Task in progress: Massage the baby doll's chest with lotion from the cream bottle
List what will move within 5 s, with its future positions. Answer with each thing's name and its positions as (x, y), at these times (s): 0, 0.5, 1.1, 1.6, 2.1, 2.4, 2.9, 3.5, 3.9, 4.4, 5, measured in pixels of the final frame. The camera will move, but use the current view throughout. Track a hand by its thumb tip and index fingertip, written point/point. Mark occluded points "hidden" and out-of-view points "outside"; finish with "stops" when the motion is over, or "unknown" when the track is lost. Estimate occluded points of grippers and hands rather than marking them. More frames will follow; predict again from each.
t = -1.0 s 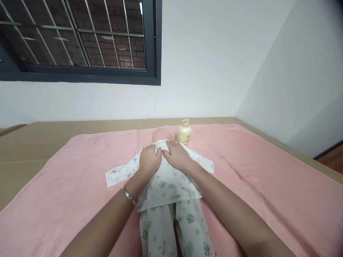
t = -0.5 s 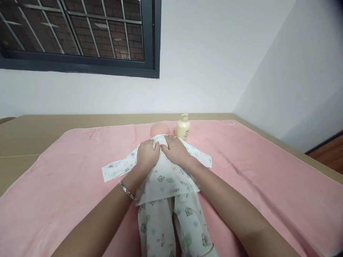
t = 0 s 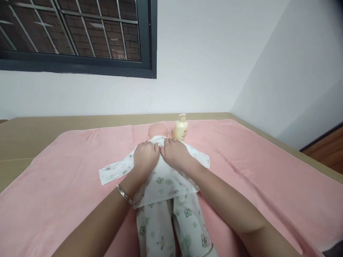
left hand: (155, 144)/(153, 150) (156, 147)/(157, 149) (158, 144)/(156, 144) (157, 145)/(157, 146) (157, 144)/(156, 148) (160, 146)/(155, 146) (159, 147)/(156, 148) (157, 144)/(156, 148) (157, 144)/(156, 146) (156, 145)/(155, 148) (156, 145)/(158, 146)
right hand: (161, 146)/(166, 141) (162, 144)/(166, 143) (164, 148)/(165, 149) (164, 143)/(166, 146) (166, 151)/(167, 149) (164, 144)/(168, 149) (163, 144)/(165, 143) (163, 143)/(163, 142) (162, 143)/(162, 141) (166, 148)/(165, 147) (166, 150)/(166, 148)

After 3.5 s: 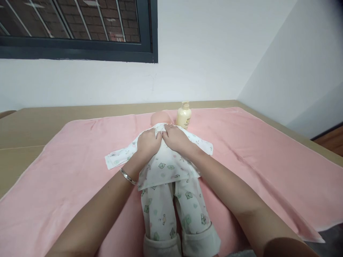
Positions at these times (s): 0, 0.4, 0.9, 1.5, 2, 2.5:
left hand: (159, 132)/(157, 136) (158, 133)/(157, 135) (157, 133)/(156, 136) (157, 133)/(159, 134) (157, 135)/(159, 128) (157, 134)/(159, 128)
right hand: (164, 131)/(164, 130) (163, 131)/(164, 130) (167, 136)/(166, 135) (167, 137)/(167, 136) (164, 133)/(165, 128) (164, 133)/(165, 127)

